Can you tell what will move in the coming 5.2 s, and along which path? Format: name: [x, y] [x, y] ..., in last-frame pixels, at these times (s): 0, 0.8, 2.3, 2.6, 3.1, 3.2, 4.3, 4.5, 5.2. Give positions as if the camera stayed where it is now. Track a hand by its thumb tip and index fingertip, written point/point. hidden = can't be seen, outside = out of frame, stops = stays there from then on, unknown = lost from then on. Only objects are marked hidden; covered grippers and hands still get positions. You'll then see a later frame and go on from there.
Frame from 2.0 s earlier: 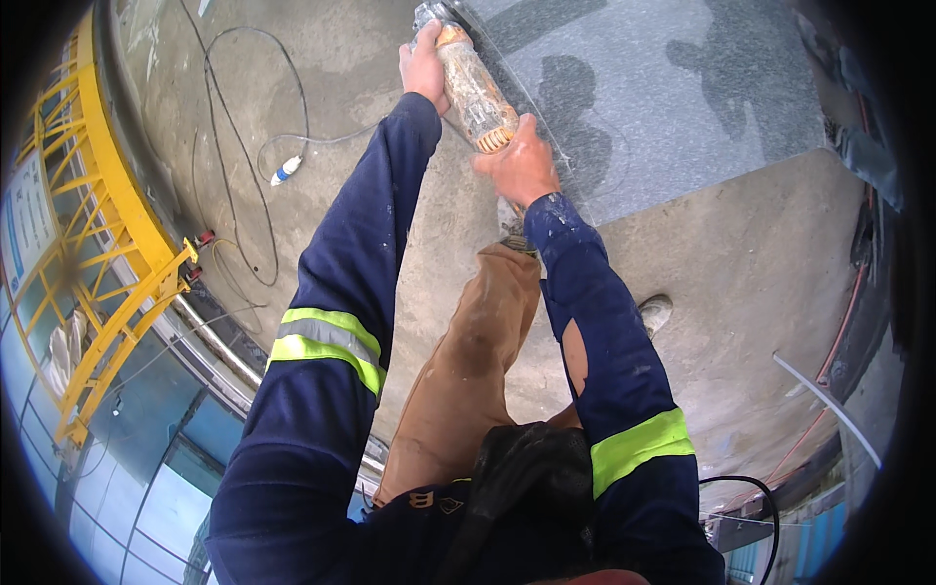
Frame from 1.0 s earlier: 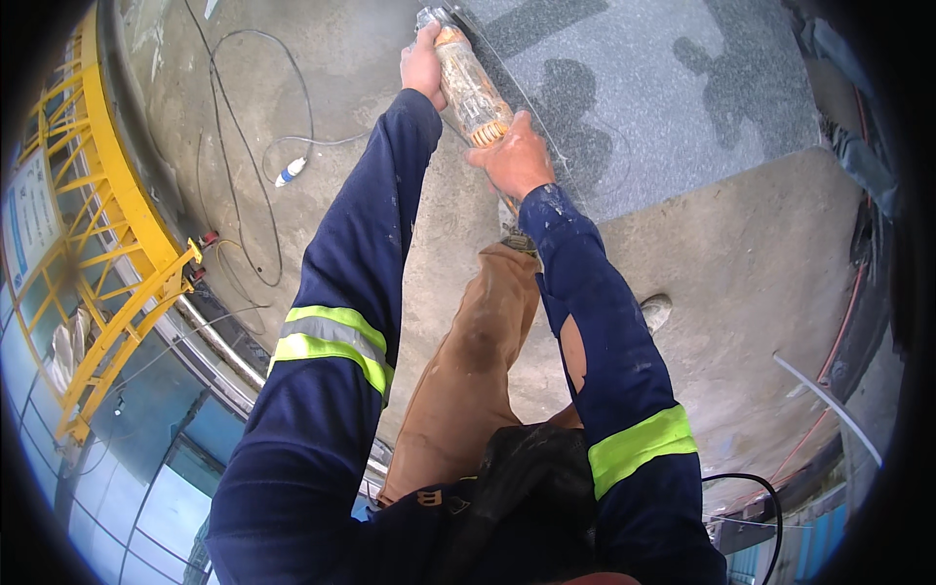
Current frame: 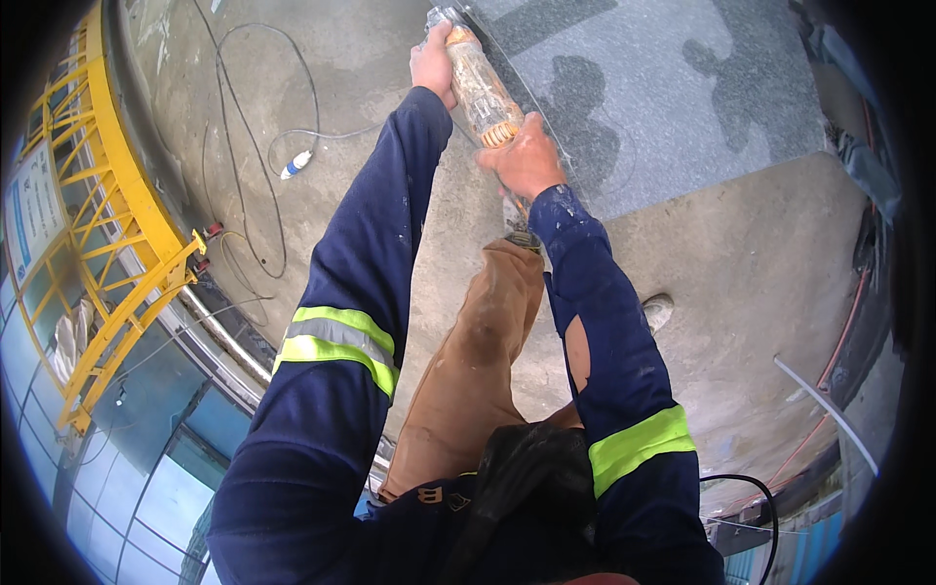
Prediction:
dusty orange angle grinder: [480, 88] [484, 94] [493, 115] [494, 108] [479, 78] [479, 80] [497, 115] [491, 102] [487, 92]
left hand: [436, 26]/[457, 34] [444, 31]/[466, 41] [452, 47]/[473, 56] [453, 41]/[472, 51] [443, 18]/[461, 30] [443, 20]/[461, 30] [459, 46]/[478, 56] [455, 37]/[473, 49] [449, 32]/[466, 42]
right hand: [480, 158]/[520, 136] [481, 163]/[520, 141] [491, 184]/[530, 164] [492, 180]/[530, 160] [475, 147]/[516, 127] [475, 146]/[516, 127] [494, 184]/[532, 164] [491, 174]/[528, 153] [484, 160]/[523, 138]

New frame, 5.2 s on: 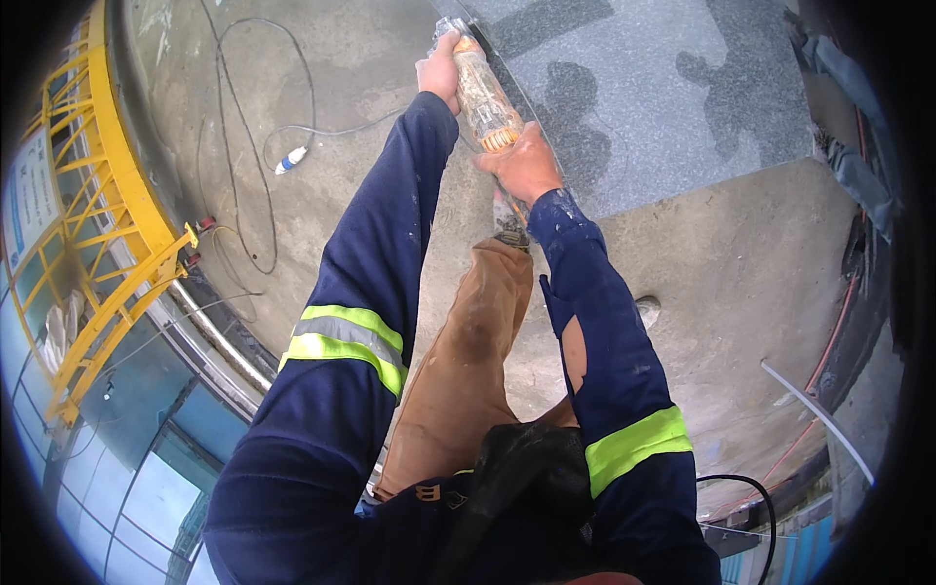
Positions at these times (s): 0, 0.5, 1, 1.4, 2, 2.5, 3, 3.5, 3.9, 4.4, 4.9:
dusty orange angle grinder: [483, 94] [494, 119] [500, 128] [488, 105] [488, 105] [488, 107] [490, 106] [499, 127] [504, 134] [493, 113] [490, 106]
left hand: [448, 34]/[464, 45] [456, 54]/[474, 65] [470, 59]/[462, 76] [455, 40]/[462, 55] [454, 43]/[469, 55] [454, 44]/[470, 57] [455, 44]/[471, 56] [465, 61]/[477, 74] [470, 67]/[484, 80] [458, 50]/[473, 61] [455, 45]/[470, 55]
right hand: [477, 159]/[516, 140] [489, 184]/[526, 168] [493, 199]/[528, 179] [486, 174]/[522, 153] [483, 172]/[519, 154] [485, 174]/[521, 155] [485, 174]/[522, 156] [492, 196]/[528, 178] [496, 205]/[532, 186] [492, 184]/[528, 161] [486, 173]/[525, 154]

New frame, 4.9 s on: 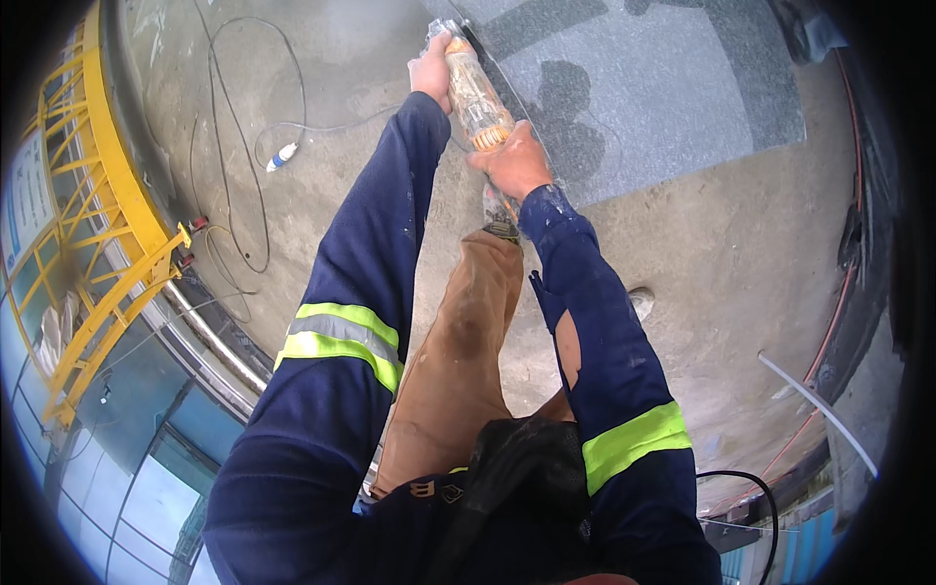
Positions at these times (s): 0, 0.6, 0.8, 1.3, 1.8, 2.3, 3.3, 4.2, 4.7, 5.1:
dusty orange angle grinder: [474, 94] [486, 119] [487, 120] [490, 129] [483, 113] [475, 93] [483, 111] [487, 119] [492, 128] [496, 136]
left hand: [438, 36]/[454, 46] [447, 56]/[465, 67] [449, 58]/[467, 69] [460, 64]/[449, 78] [448, 51]/[462, 63] [439, 33]/[444, 45] [445, 49]/[463, 60] [451, 56]/[471, 66] [458, 65]/[474, 74] [457, 71]/[477, 81]
right hand: [469, 158]/[509, 140] [480, 188]/[517, 169] [481, 192]/[518, 172] [485, 199]/[521, 181] [479, 183]/[515, 162] [471, 157]/[508, 137] [481, 181]/[515, 160] [483, 186]/[518, 167] [488, 197]/[522, 178] [490, 207]/[526, 188]

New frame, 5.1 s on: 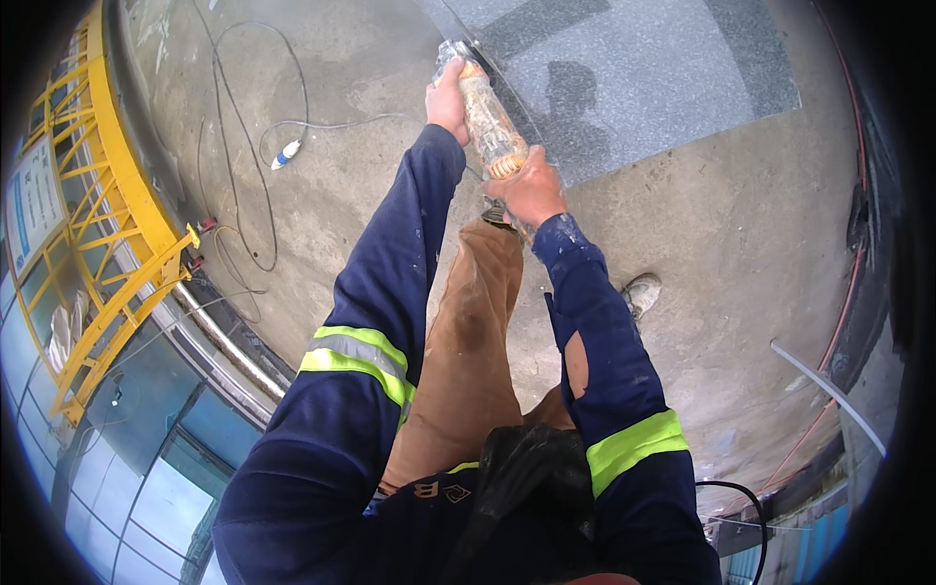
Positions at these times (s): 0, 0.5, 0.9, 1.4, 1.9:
dusty orange angle grinder: [490, 118] [477, 93] [480, 100] [489, 116] [494, 124]
left hand: [450, 59]/[470, 68] [442, 37]/[459, 47] [444, 45]/[461, 54] [451, 57]/[468, 66] [454, 66]/[473, 75]
right hand: [485, 185]/[521, 167] [477, 159]/[511, 139] [479, 164]/[514, 144] [486, 183]/[521, 165] [489, 191]/[525, 171]

